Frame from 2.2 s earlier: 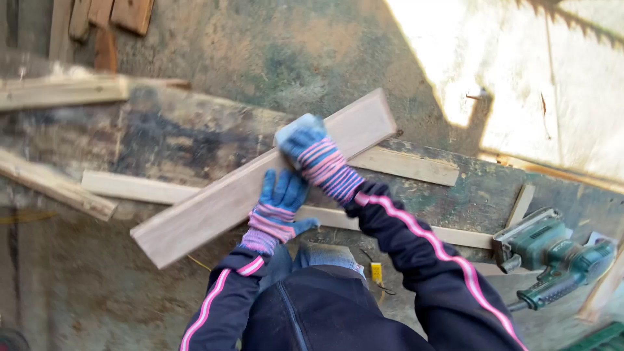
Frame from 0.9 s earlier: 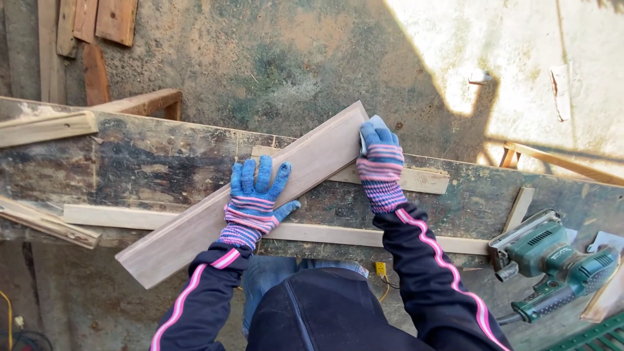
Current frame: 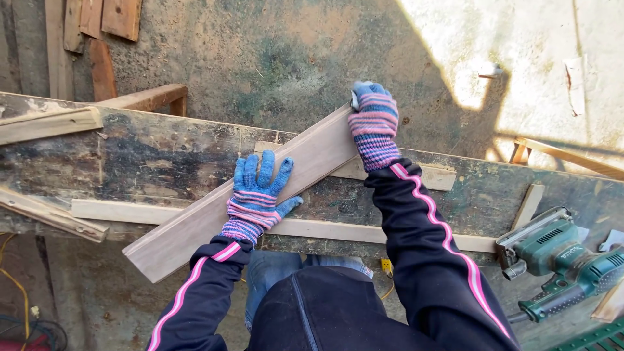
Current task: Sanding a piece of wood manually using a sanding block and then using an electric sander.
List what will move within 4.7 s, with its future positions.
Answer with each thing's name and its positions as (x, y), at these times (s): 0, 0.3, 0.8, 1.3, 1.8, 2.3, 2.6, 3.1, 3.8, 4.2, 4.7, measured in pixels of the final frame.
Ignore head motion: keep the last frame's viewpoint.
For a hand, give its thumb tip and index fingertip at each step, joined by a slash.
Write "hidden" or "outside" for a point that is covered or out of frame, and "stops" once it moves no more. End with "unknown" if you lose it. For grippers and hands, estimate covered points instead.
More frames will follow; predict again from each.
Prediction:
wide pale wooden board with profiled edges: (248, 191) (247, 191) (251, 187) (260, 189) (258, 178) (252, 178) (254, 176) (257, 172) (244, 178) stops
sandpaper-wrapped sanding block: (362, 95) (358, 94) (354, 125) (346, 145) (295, 160) (283, 159) (408, 108) (395, 99) (311, 152) (258, 188) (264, 185)
left hand: (299, 203)/(290, 160) (297, 204)/(287, 161) (295, 204)/(285, 161) (243, 210)/(226, 171) (234, 196)/(213, 162) (228, 196)/(206, 162) (227, 197)/(208, 162) (231, 193)/(212, 160) stops
right hand: (364, 107)/(360, 93) (363, 108)/(360, 96) (333, 141)/(333, 135) (332, 161)/(334, 138) (273, 180)/(277, 156) (288, 173)/(287, 152) (357, 109)/(372, 95) (354, 123)/(361, 100) (282, 183)/(270, 170) (252, 203)/(240, 198) (259, 196)/(252, 188)

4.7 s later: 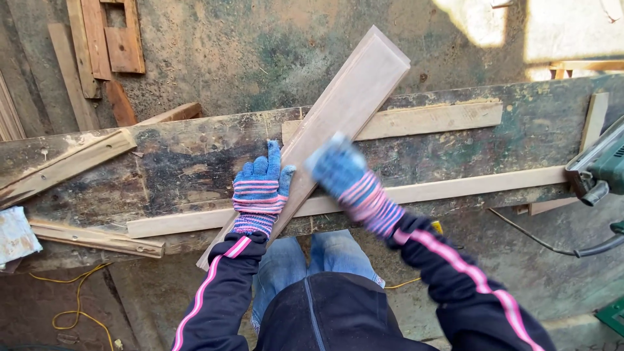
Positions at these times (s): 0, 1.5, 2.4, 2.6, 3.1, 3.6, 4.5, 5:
wide pale wooden board with profiled edges: (306, 153) (327, 133) (340, 137) (334, 155) (329, 166) (322, 173) (302, 201) (304, 194)
sandpaper-wrapped sanding block: (329, 156) (297, 198) (405, 50) (339, 156) (411, 70) (352, 132) (273, 253) (269, 261)
left hand: (292, 169)/(271, 142) (270, 248)/(251, 223) (285, 247)/(269, 239) (269, 233)/(267, 240) (269, 236)/(264, 240) (262, 242)/(261, 243) (251, 249)/(253, 253) (254, 246)/(255, 252)
right hand: (324, 169)/(317, 160) (294, 215)/(284, 199) (404, 92)/(380, 78) (366, 172)/(331, 177) (417, 98)/(396, 89) (372, 157)/(344, 150) (290, 260)/(273, 271) (300, 261)/(282, 272)

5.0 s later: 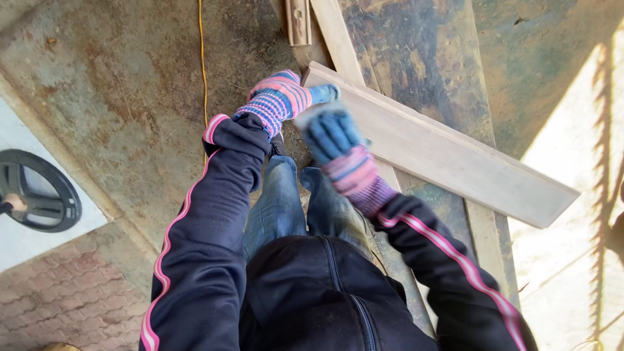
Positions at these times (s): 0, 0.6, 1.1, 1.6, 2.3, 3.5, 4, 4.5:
wide pale wooden board with profiled edges: (429, 149) (466, 148) (476, 154) (475, 164) (470, 166) (458, 155) (473, 171) (494, 177)
sandpaper-wrapped sanding block: (325, 121) (495, 169) (527, 174) (531, 191) (533, 191) (515, 165) (475, 178) (515, 210)
left hand: (335, 93)/(291, 84) (362, 90)/(335, 25) (422, 129)/(450, 92) (428, 140)/(455, 105) (428, 138)/(453, 104) (421, 125)/(446, 88) (432, 146)/(475, 134) (454, 162)/(491, 152)
right hand: (337, 160)/(319, 143) (494, 182)/(493, 165) (492, 189)/(517, 163) (496, 201)/(529, 177) (502, 193)/(534, 182) (484, 180)/(512, 163) (458, 161)/(489, 165) (501, 185)/(528, 197)

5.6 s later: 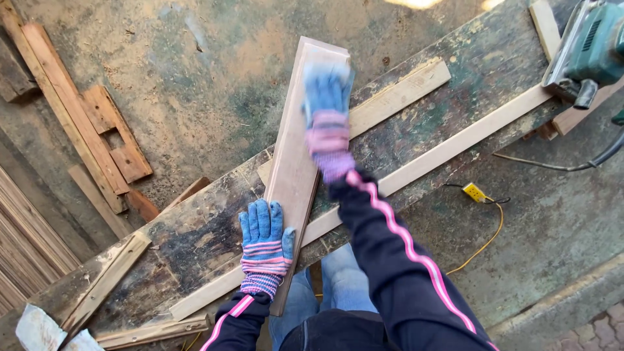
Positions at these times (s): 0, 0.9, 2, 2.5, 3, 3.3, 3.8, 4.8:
wide pale wooden board with profiled edges: (298, 168) (299, 162) (296, 169) (327, 165) (330, 173) (332, 170) (326, 189) (352, 192)
sandpaper-wrapped sanding block: (327, 80) (308, 141) (336, 117) (332, 172) (381, 83) (324, 178) (357, 65) (295, 283)
left hand: (291, 231)/(274, 204) (285, 223)/(273, 198) (294, 229)/(274, 203) (317, 228)/(303, 203) (325, 233)/(308, 206) (330, 231)/(312, 203) (304, 275)/(272, 304) (314, 287)/(305, 289)
right hand: (304, 110)/(311, 80) (319, 167)/(311, 163) (313, 144)/(300, 123) (346, 187)/(322, 184) (390, 117)/(362, 106) (349, 181)/(318, 175) (369, 94)/(341, 80) (308, 296)/(288, 289)

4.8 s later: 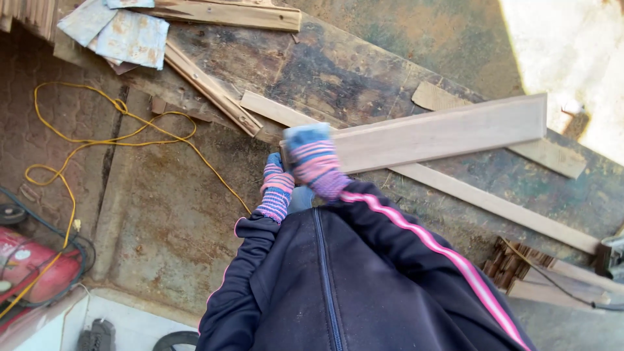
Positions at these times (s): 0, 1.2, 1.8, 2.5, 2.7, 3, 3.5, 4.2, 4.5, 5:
wide pale wooden board with profiled edges: (414, 137) (378, 161) (449, 253) (415, 310) (413, 310) (420, 316) (415, 300) (416, 293) (390, 250) (427, 252)
sandpaper-wrapped sanding block: (307, 138) (518, 133) (341, 219) (405, 254) (379, 260) (376, 256) (370, 253) (438, 232) (437, 205) (311, 254)
left hand: (301, 164)/(286, 160) (249, 170)/(237, 158) (318, 264)/(347, 184) (275, 306)/(328, 256) (277, 304)/(326, 249) (279, 305)/(325, 261) (276, 286)/(317, 240) (310, 347)/(307, 260) (273, 307)/(267, 231) (262, 261)/(316, 203)
right hand: (302, 158)/(297, 136) (509, 146)/(515, 136) (336, 277)/(346, 240) (377, 271)/(377, 274) (358, 277)/(351, 288) (357, 276)/(348, 286) (357, 275)/(344, 285) (411, 249)/(413, 249) (422, 221)/(421, 212) (310, 283)/(303, 281)

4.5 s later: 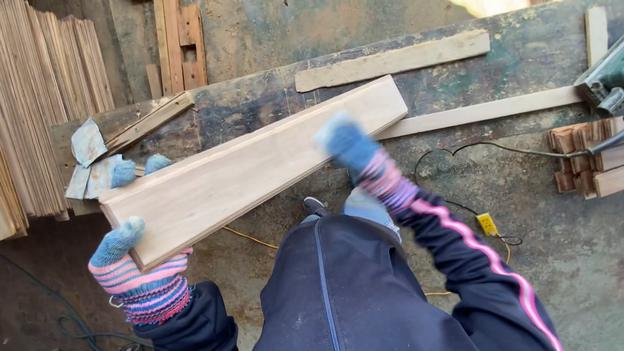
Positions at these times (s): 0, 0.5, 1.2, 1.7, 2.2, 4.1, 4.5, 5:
wide pale wooden board with profiled edges: (263, 168) (308, 158) (317, 160) (308, 161) (321, 169) hidden (306, 163) (308, 160)
sandpaper-wrapped sanding block: (337, 134) (198, 201) (248, 164) (216, 183) (205, 190) (363, 108) (358, 114) (255, 171)
left hand: (135, 226)/(133, 188) (142, 212)/(193, 168) (238, 229)/(236, 192) (227, 234)/(225, 199) (246, 236)/(235, 201) unknown
right hand: (344, 156)/(325, 146) (230, 237)/(192, 221) (257, 192)/(242, 172) (244, 211)/(215, 187) (234, 238)/(197, 203) (367, 126)/(362, 103) (356, 135)/(351, 123) (272, 204)/(242, 182)

